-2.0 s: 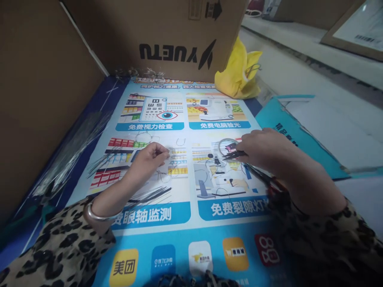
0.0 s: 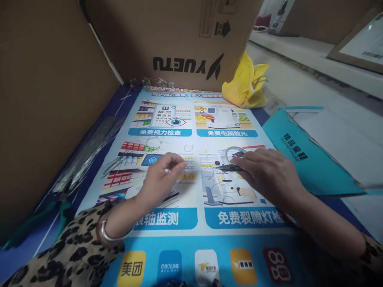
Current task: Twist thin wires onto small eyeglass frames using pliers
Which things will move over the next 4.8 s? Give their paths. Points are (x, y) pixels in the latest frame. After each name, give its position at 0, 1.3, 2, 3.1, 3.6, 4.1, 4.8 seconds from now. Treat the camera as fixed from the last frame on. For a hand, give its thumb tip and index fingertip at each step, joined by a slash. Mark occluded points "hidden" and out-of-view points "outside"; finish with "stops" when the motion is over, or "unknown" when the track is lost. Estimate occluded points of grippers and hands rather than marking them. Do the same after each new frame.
needle-nose pliers with yellow handles: (232, 167) (208, 170) (208, 168) (236, 174) (227, 181) (211, 187) (183, 195)
thin silver wire loop: (189, 166) (192, 174) (196, 174) (172, 173) stops
left hand: (183, 164)/(183, 164) (190, 169)/(189, 177) (192, 172)/(191, 179) (144, 193)/(146, 199) (145, 195)/(147, 201) (147, 200)/(155, 201) (155, 204)/(161, 199)
right hand: (239, 166)/(234, 165) (195, 176)/(199, 182) (196, 176)/(199, 181) (234, 176)/(240, 176) (227, 186)/(232, 185) unknown

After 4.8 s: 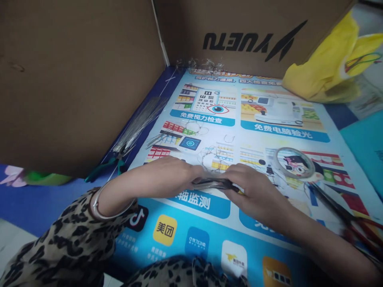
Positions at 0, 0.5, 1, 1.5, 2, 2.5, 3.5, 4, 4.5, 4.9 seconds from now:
needle-nose pliers with yellow handles: (221, 184) (220, 190) (229, 182) (253, 167) (268, 157) (266, 160) (260, 160) (258, 164) (269, 161) (268, 159)
thin silver wire piece: (202, 180) (204, 187) (213, 174) (228, 167) (238, 159) (242, 161) (239, 161) (239, 164) (239, 159) (239, 158)
left hand: (193, 183)/(198, 181) (198, 184)/(201, 189) (204, 175)/(202, 177) (214, 161)/(214, 167) (234, 159)/(231, 159) (244, 162)/(235, 162) (236, 162)/(238, 166) (230, 166)/(230, 165) (230, 157)/(232, 163) (234, 157)/(235, 163)
right hand: (225, 184)/(220, 188) (228, 188)/(220, 192) (231, 182)/(222, 183) (239, 174)/(235, 172) (247, 164)/(247, 162) (246, 163)/(248, 162) (242, 165)/(241, 164) (241, 167)/(238, 170) (244, 162)/(244, 165) (243, 159)/(245, 162)

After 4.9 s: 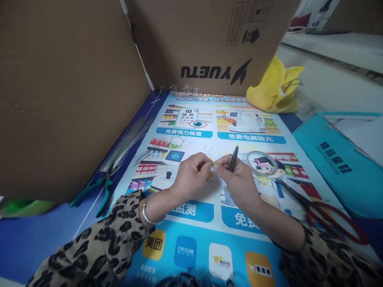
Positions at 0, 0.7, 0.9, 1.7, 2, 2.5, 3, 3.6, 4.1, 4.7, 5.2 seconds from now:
needle-nose pliers with yellow handles: (233, 162) (232, 159) (232, 160) (225, 161) (228, 161) (222, 166) (221, 168) (221, 169) (222, 169) (223, 171) (222, 166)
thin silver wire piece: (213, 164) (214, 163) (213, 164) (211, 163) (204, 158) (204, 160) (205, 161) (205, 162) (205, 161) (207, 166) (202, 162)
left hand: (209, 163)/(210, 168) (213, 161)/(210, 167) (214, 165)/(209, 169) (211, 159)/(208, 165) (201, 148)/(198, 155) (202, 149)/(198, 156) (203, 151)/(200, 157) (204, 152)/(202, 161) (203, 149)/(199, 156) (207, 157)/(204, 162) (202, 153)/(198, 160)
right hand: (215, 164)/(218, 167) (216, 163)/(218, 165) (215, 163)/(217, 164) (210, 164)/(212, 164) (219, 162)/(216, 160) (227, 161)/(228, 161) (226, 162)/(226, 162) (225, 163)/(224, 160) (225, 163)/(225, 162) (225, 172)/(225, 174) (226, 163)/(226, 163)

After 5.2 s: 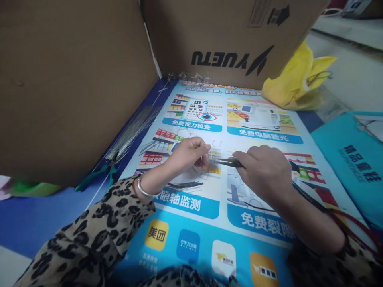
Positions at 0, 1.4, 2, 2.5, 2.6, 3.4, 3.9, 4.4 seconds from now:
needle-nose pliers with yellow handles: (232, 163) (223, 170) (224, 170) (226, 174) (227, 172) (231, 161) stops
thin silver wire piece: (210, 156) (212, 163) (213, 162) (217, 167) (213, 163) (211, 152) stops
left hand: (212, 147)/(206, 154) (218, 155)/(212, 162) (217, 153)/(212, 160) (218, 162)/(214, 165) (215, 155)/(211, 160) (209, 147)/(209, 152) (201, 155)/(205, 150) (202, 156)/(202, 157)
right hand: (237, 160)/(236, 160) (233, 166)/(226, 160) (231, 170)/(229, 170) (227, 175)/(229, 177) (227, 172)/(230, 173) (231, 163)/(234, 164) (232, 162)/(232, 161) (234, 162)/(232, 158)

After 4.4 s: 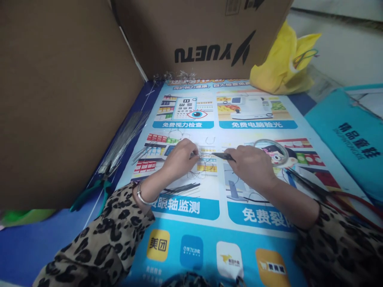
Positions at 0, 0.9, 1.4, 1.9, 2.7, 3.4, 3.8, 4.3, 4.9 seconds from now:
left hand: (196, 156)/(197, 157) (198, 161)/(199, 162) (201, 161)/(200, 162) (203, 160)/(202, 158) (200, 165)/(202, 160) (201, 166)/(203, 160) (202, 165)/(203, 159) (203, 163)/(202, 157) (203, 159)/(199, 155)

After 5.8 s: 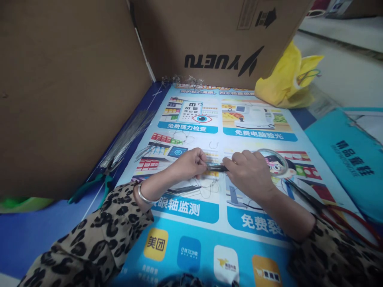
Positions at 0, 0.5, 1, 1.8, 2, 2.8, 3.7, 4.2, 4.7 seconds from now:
left hand: (206, 169)/(206, 161) (207, 168)/(204, 162) (206, 168)/(203, 162) (205, 170)/(204, 162) (206, 172)/(205, 163) (205, 178)/(207, 166) (204, 174)/(206, 165) (206, 174)/(205, 165) (204, 168)/(206, 160)
right hand: (230, 164)/(229, 166) (231, 162)/(230, 165) (230, 166)/(231, 170) (229, 171)/(230, 173) (227, 170)/(230, 171) (227, 173)/(230, 173) (227, 171)/(232, 171) (233, 169)/(237, 168) (231, 171)/(237, 174)

